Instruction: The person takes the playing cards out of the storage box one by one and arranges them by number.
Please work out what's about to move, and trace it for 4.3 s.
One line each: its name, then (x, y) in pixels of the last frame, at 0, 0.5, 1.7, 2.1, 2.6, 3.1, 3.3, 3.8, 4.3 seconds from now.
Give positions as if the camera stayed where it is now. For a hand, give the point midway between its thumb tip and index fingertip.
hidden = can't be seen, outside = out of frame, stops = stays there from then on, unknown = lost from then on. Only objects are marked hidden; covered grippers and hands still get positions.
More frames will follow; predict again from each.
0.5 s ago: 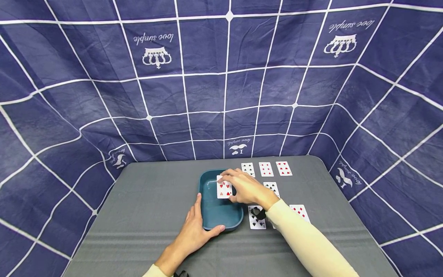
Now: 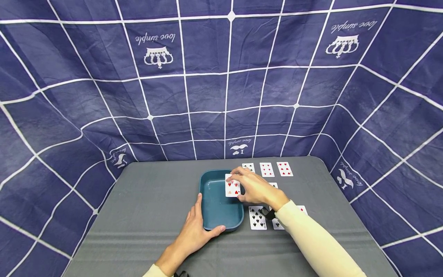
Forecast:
red hearts playing card: (233, 185) (240, 185) (260, 186) (269, 187) (279, 187) (288, 190) (290, 191) stops
right hand: (230, 192) (240, 193) (263, 195) (271, 196) (281, 196) (288, 198) (291, 198) stops

